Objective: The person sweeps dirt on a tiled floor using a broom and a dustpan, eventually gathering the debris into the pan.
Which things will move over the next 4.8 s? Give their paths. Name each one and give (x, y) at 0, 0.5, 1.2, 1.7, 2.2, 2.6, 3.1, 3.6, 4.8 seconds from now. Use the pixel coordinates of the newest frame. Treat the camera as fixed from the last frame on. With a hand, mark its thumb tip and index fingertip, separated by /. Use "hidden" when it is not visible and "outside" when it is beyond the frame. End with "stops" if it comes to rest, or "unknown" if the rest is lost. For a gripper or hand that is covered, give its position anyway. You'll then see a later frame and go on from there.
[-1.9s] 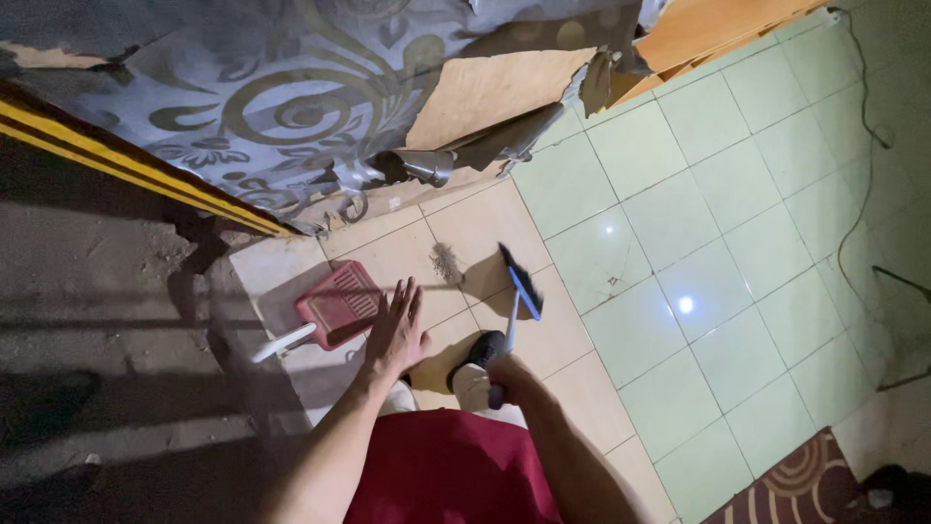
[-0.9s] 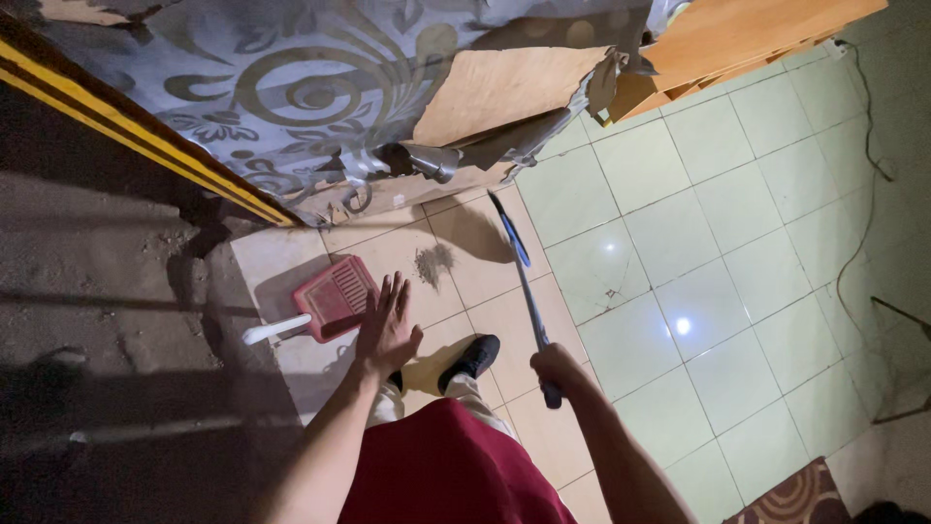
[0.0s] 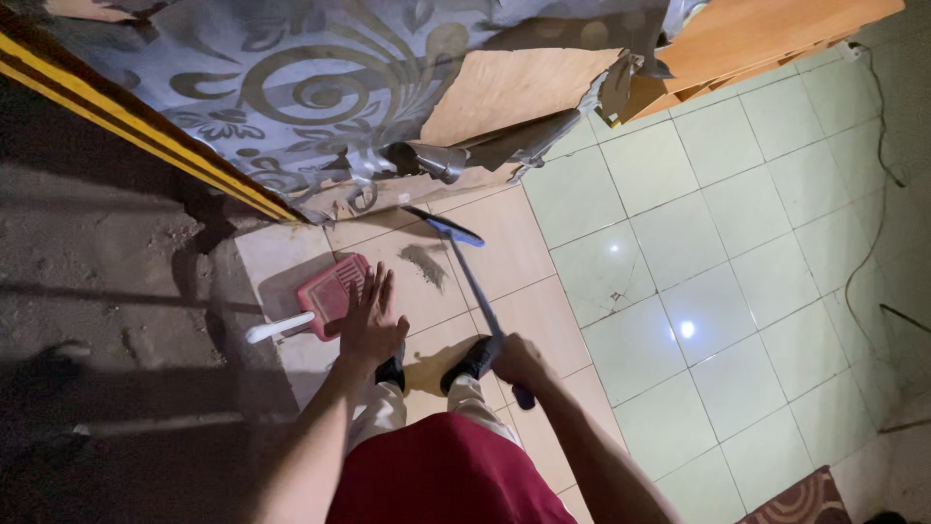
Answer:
blue broom with black bristles: (473, 284) (451, 288) (545, 311) (463, 306) (529, 353) (454, 300) (529, 322) (420, 274) (441, 275)
left hand: (404, 319)/(387, 271) (400, 325)/(382, 279) (438, 297)/(443, 248) (429, 296)/(443, 250) (434, 305)/(450, 260) (434, 302)/(452, 260) (422, 291)/(442, 247) (399, 280)/(414, 235) (385, 278)/(397, 230)
right hand: (498, 358)/(506, 362) (473, 373)/(485, 364) (522, 387)/(527, 390) (430, 379)/(437, 379) (492, 411)/(491, 414) (416, 357)/(422, 369) (488, 379)/(492, 384) (386, 343)/(389, 349) (428, 368)/(433, 368)

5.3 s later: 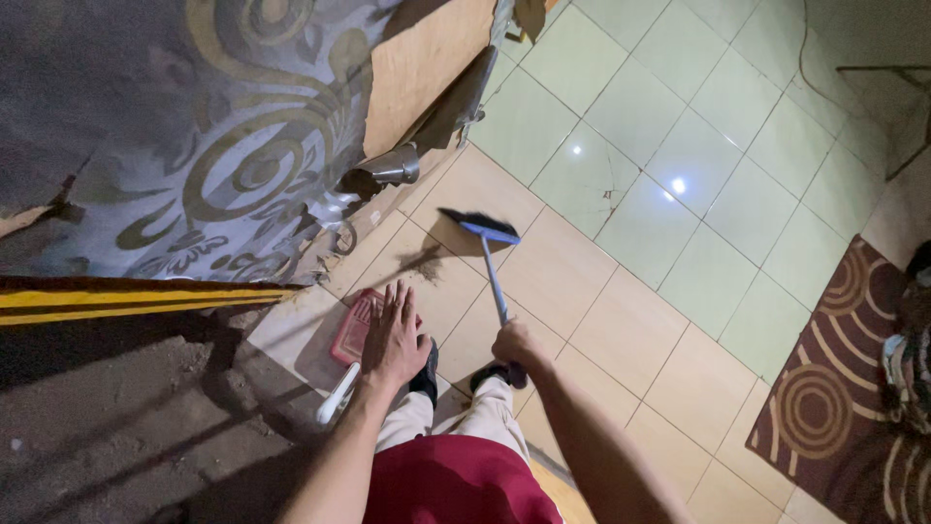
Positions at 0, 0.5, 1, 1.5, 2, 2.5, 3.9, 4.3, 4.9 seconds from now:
blue broom with black bristles: (492, 274) (465, 267) (445, 267) (463, 250) (432, 293) (492, 241) (486, 244) (432, 296) (515, 234)
left hand: (427, 334)/(407, 286) (414, 334)/(391, 286) (401, 335)/(378, 289) (404, 331)/(379, 284) (407, 324)/(384, 268) (413, 315)/(396, 261) (418, 309)/(408, 252) (415, 308)/(401, 251) (411, 318)/(393, 265)
right hand: (503, 348)/(508, 346) (482, 333)/(497, 334) (468, 336)/(472, 329) (490, 324)/(497, 321) (444, 363)/(451, 356) (495, 307)/(501, 306) (470, 308)/(472, 313) (436, 377)/(440, 374) (513, 289)/(520, 288)

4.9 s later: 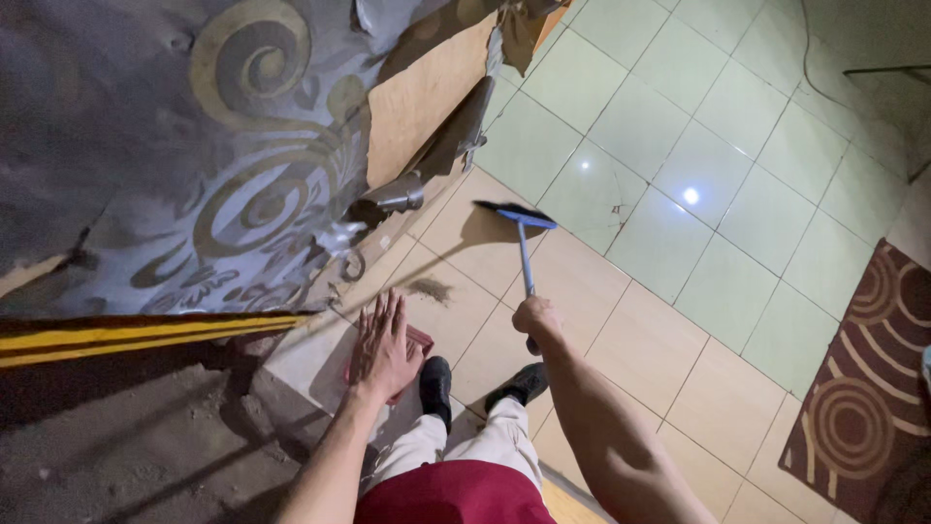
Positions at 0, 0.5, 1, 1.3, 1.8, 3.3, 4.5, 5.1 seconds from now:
blue broom with black bristles: (525, 259) (516, 319) (462, 352) (445, 326) (473, 343) (454, 401) (458, 351) (422, 432)
left hand: (418, 348)/(399, 297) (417, 365)/(392, 315) (410, 384)/(373, 342) (425, 399)/(381, 368) (433, 422)/(383, 399) (387, 445)/(344, 405) (367, 448)/(336, 398) (366, 447)/(334, 397)
right hand: (524, 314)/(531, 313) (515, 403)/(522, 406) (514, 429)/(516, 418) (512, 360)/(522, 361) (551, 365)/(535, 352) (528, 477)/(519, 447) (495, 426)/(496, 404) (495, 523)/(484, 493)

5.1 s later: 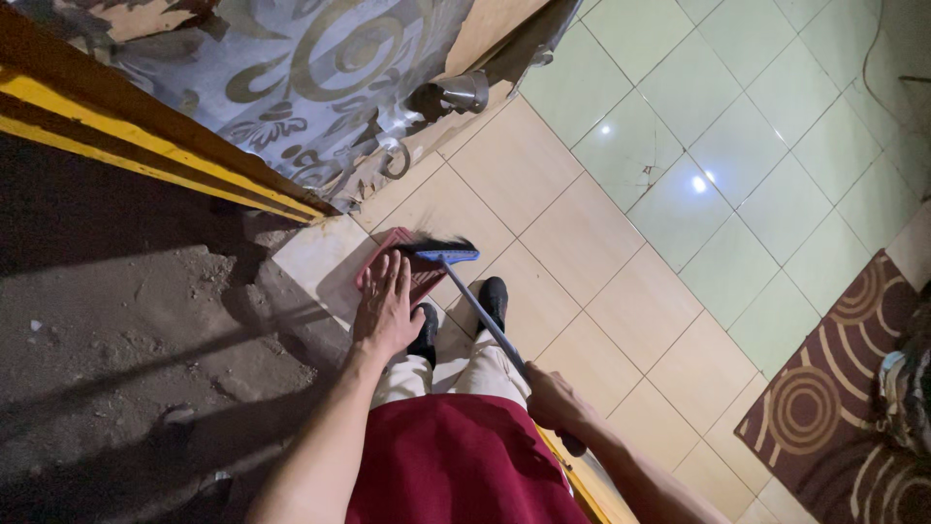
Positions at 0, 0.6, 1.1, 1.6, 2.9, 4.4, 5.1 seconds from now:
blue broom with black bristles: (477, 309) (523, 236) (479, 294) (499, 298) (483, 260) (463, 301) (493, 243)
right hand: (539, 395)/(526, 372) (553, 315)/(552, 301) (518, 383)/(516, 362) (566, 395)/(556, 359) (530, 339)/(528, 330) (499, 381)/(497, 365) (519, 311)/(521, 296)

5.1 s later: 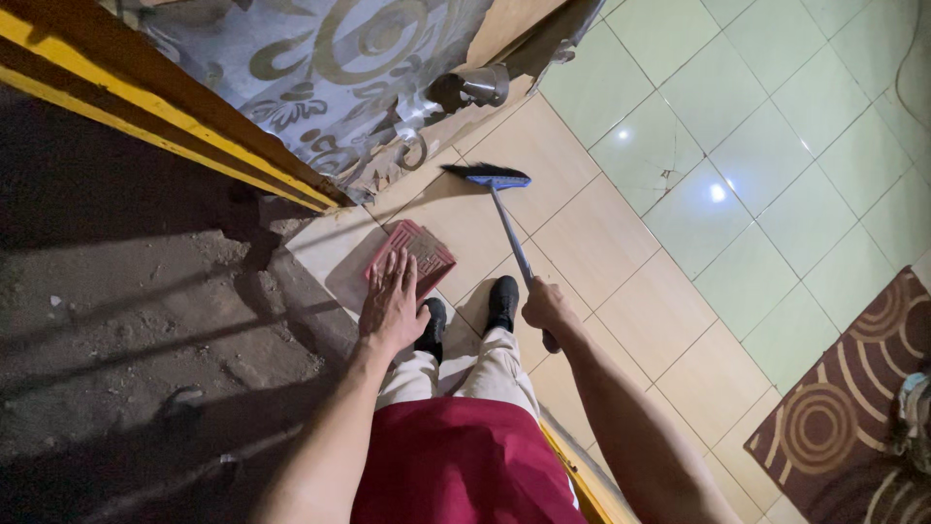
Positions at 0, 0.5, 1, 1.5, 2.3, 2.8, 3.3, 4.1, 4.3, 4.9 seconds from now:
blue broom with black bristles: (509, 233) (484, 304) (437, 239) (492, 254) (482, 290) (466, 256) (519, 274) (507, 267) (516, 252) (503, 289)
left hand: (426, 306)/(408, 254) (427, 309)/(407, 257) (413, 325)/(392, 272) (412, 318)/(393, 268) (417, 322)/(397, 270) (419, 320)/(399, 269) (424, 321)/(407, 268) stops
right hand: (532, 303)/(535, 288) (536, 383)/(527, 365) (492, 295)/(483, 289) (534, 314)/(530, 292) (534, 371)/(528, 339) (511, 310)/(513, 306) (583, 344)/(577, 320) (564, 340)/(558, 318) (570, 330)/(564, 324) (538, 372)/(538, 343)

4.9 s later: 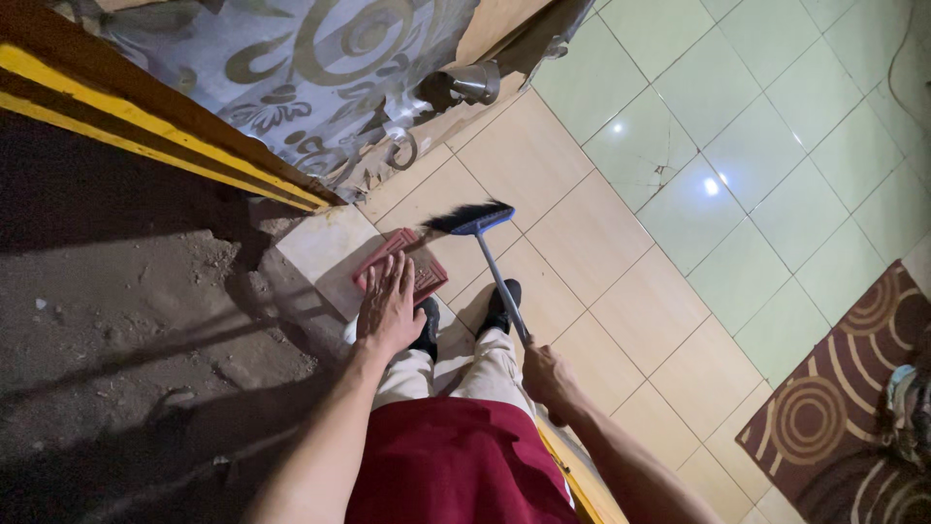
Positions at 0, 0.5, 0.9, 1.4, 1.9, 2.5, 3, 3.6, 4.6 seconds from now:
blue broom with black bristles: (499, 281) (515, 282) (505, 246) (465, 303) (512, 256) (491, 249) (463, 226) (505, 289) (472, 322)
right hand: (535, 363)/(535, 334) (554, 365)/(559, 359) (517, 329)/(519, 320) (498, 384)/(499, 378) (550, 326)/(554, 322) (542, 316)/(545, 301) (509, 297)/(510, 291) (557, 372)/(560, 361) (545, 406)/(531, 389)

